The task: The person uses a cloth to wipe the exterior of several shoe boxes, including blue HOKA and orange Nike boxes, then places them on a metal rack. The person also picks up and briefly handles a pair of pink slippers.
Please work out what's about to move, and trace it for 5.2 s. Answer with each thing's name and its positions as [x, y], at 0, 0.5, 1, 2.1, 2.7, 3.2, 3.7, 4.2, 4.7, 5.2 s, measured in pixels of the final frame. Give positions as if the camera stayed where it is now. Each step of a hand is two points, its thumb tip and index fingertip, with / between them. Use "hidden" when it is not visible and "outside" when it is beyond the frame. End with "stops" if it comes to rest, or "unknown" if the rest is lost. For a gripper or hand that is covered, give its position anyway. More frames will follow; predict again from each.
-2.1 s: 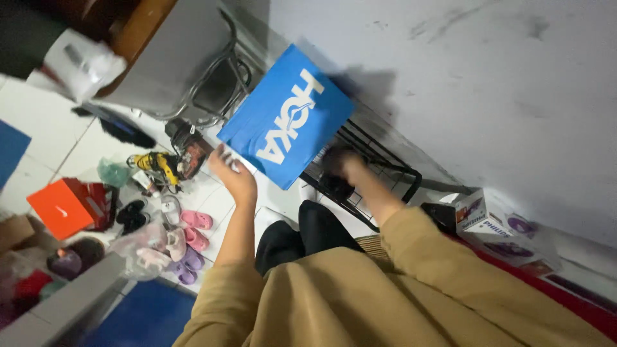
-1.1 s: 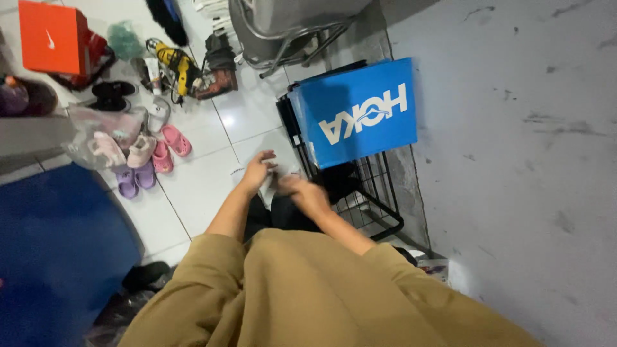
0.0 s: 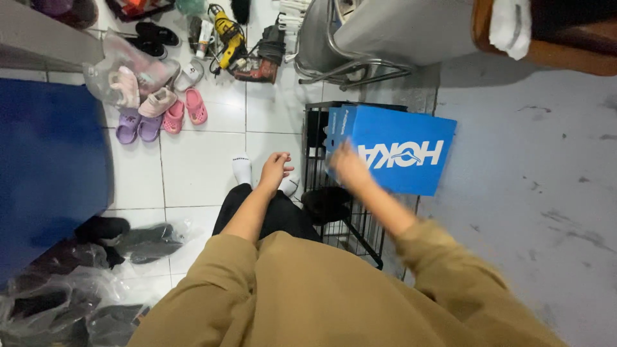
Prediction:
brown wiping cloth: [334, 164] [311, 154] hidden [344, 148] [365, 136] [358, 144] [342, 148] [290, 218] [218, 272] outside
blue HOKA shoe box: [395, 151] [395, 151] [394, 148] [392, 149] [411, 139] [399, 142] [404, 155] [384, 166] stops
left hand: [284, 155]/[288, 155] [310, 149]/[314, 138] [331, 176]/[338, 164] [343, 140]/[342, 131] [369, 143]/[367, 117] [358, 144]/[360, 118] [348, 155]/[333, 141] [278, 216]/[275, 205] [195, 285]/[199, 275] outside
right hand: [338, 167]/[334, 164] [346, 163]/[352, 146] [360, 170]/[376, 139] [401, 183]/[405, 184] [442, 152]/[478, 140] [425, 148]/[460, 132] [422, 164]/[457, 150] [302, 224]/[296, 209] [226, 271]/[223, 248] outside

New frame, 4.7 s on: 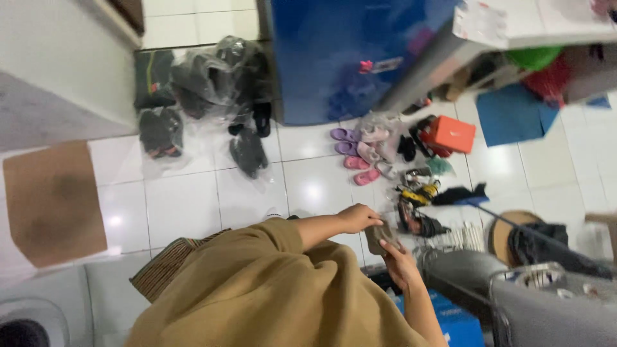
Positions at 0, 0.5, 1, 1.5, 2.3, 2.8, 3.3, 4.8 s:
brown wiping cloth: [380, 237] [306, 170] [304, 166] [349, 200] [407, 238] [456, 224] [479, 186] [560, 140]
orange Nike shoe box: [453, 134] [453, 134] [453, 134] [453, 134] [453, 134] [453, 134] [453, 134] [531, 142]
left hand: [380, 224]/[378, 224] [292, 159]/[292, 158] [305, 143]/[308, 134] [345, 149]/[344, 148] [353, 162]/[351, 161] [399, 157]/[393, 158] [453, 146]/[446, 151] [508, 139]/[492, 140]
right hand: [384, 243]/[386, 236] [313, 183]/[315, 155] [328, 161]/[315, 158] [374, 201]/[360, 195] [412, 255]/[413, 241] [462, 235]/[461, 228] [484, 195]/[483, 193] [555, 167]/[559, 139]

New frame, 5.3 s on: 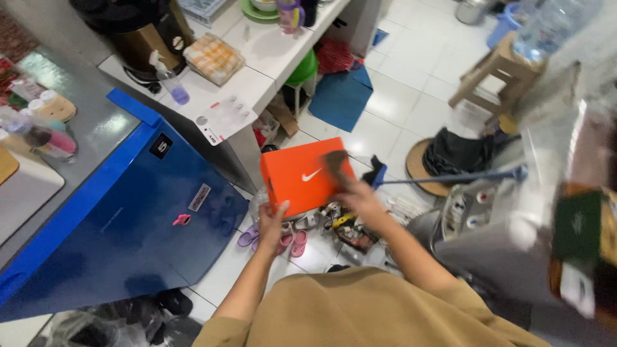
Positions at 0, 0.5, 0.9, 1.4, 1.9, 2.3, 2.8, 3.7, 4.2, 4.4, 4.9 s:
brown wiping cloth: [335, 169] [288, 215] [333, 255] [315, 281] [230, 329] [331, 295] [277, 306] outside [324, 278] [353, 280] [263, 294]
orange Nike shoe box: [307, 176] [262, 240] [225, 286] [228, 339] [236, 334] [213, 306] [243, 332] [247, 291] [248, 322] [232, 313] [229, 287]
left hand: [286, 207]/[277, 202] [239, 266]/[232, 254] [211, 335]/[184, 301] outside/[186, 342] outside/[192, 338] outside/[196, 324] outside/[221, 340] [223, 331]/[246, 312] outside outside/[238, 342] [222, 332]/[249, 319]
right hand: [344, 203]/[337, 196] [273, 228]/[270, 206] [340, 265]/[333, 250] [317, 269]/[319, 263] outside/[232, 322] [352, 273]/[341, 268] [294, 330]/[284, 300] outside [343, 266]/[334, 259] [365, 279]/[353, 273] [256, 333]/[261, 296]

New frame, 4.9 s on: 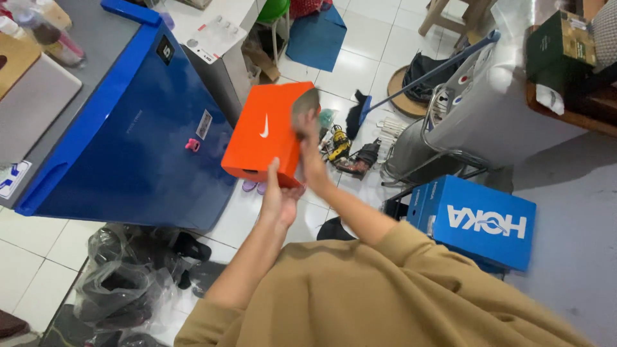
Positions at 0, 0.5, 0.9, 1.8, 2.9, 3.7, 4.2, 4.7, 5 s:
brown wiping cloth: [305, 111] [351, 122] [298, 154] [330, 182] [355, 82] [293, 145] [324, 153] [343, 165] [290, 150]
orange Nike shoe box: [269, 133] [271, 169] [278, 182] [261, 127] [301, 146] [275, 117] [260, 125] [267, 133] [276, 152]
left hand: [272, 163]/[289, 166] [277, 187]/[235, 176] [299, 186]/[256, 169] [239, 153]/[209, 144] [259, 169]/[287, 169] [267, 155]/[240, 167] [282, 154]/[235, 158] [277, 179]/[240, 161] [286, 194]/[272, 169]
right hand: [305, 142]/[302, 120] [366, 120]/[354, 121] [292, 164]/[284, 155] [337, 158]/[328, 164] [350, 100]/[347, 90] [295, 175]/[287, 156] [333, 152]/[324, 150] [357, 153]/[348, 155] [306, 176]/[295, 155]

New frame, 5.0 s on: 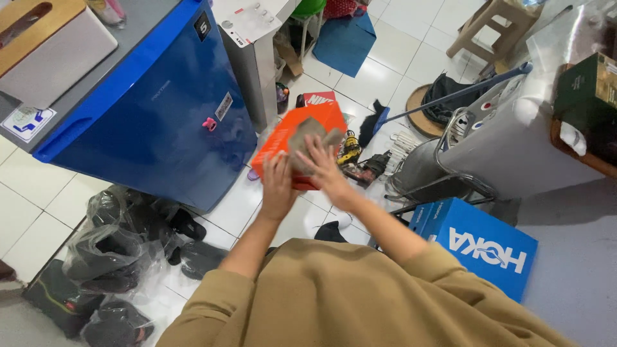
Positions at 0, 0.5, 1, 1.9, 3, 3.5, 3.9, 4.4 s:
brown wiping cloth: [311, 143] [371, 142] [329, 161] [377, 167] [358, 126] [367, 200] [396, 240] [475, 300]
orange Nike shoe box: [297, 143] [303, 172] [312, 194] [322, 188] [306, 182] [290, 160] [369, 175] [504, 255]
left hand: [298, 185]/[290, 158] [292, 209]/[294, 181] [306, 215]/[319, 198] [325, 216]/[308, 177] [297, 178]/[276, 154] [279, 162]/[262, 150] [351, 161]/[333, 148] [418, 199]/[409, 200]
right hand: [323, 170]/[315, 148] [391, 130]/[379, 128] [339, 169]/[330, 164] [380, 146]/[375, 151] [362, 123]/[353, 120] [354, 176]/[357, 175] [407, 216]/[400, 209] [516, 285]/[497, 278]

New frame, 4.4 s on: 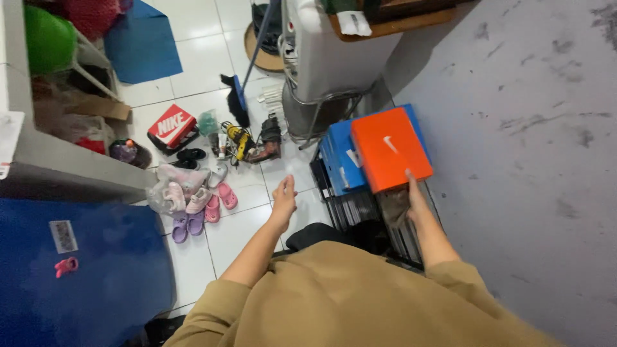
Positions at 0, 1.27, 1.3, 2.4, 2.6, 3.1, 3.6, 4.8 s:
brown wiping cloth: [394, 205] [304, 169] [293, 167] [210, 181] [212, 187] [196, 182] [120, 139] [248, 128]
orange Nike shoe box: [390, 147] [413, 132] stops
pale pink child's sneaker: [175, 196] [175, 196] [175, 196] [175, 196] [175, 196] [167, 188] [93, 154] [218, 149]
pale pink child's sneaker: [198, 200] [198, 200] [198, 200] [198, 200] [198, 200] [193, 174] [117, 134] [253, 161]
left hand: [291, 178]/[290, 178] [219, 179]/[234, 184] [214, 179]/[229, 185] [165, 201]/[160, 199] [175, 203]/[165, 198] [166, 190]/[159, 185] [101, 144]/[91, 145] [232, 159]/[232, 162]
right hand: [408, 172]/[397, 173] [292, 149]/[296, 160] [281, 147]/[286, 159] [200, 188]/[192, 185] [205, 195]/[195, 191] [190, 174]/[194, 171] [111, 141]/[115, 131] [243, 122]/[235, 114]

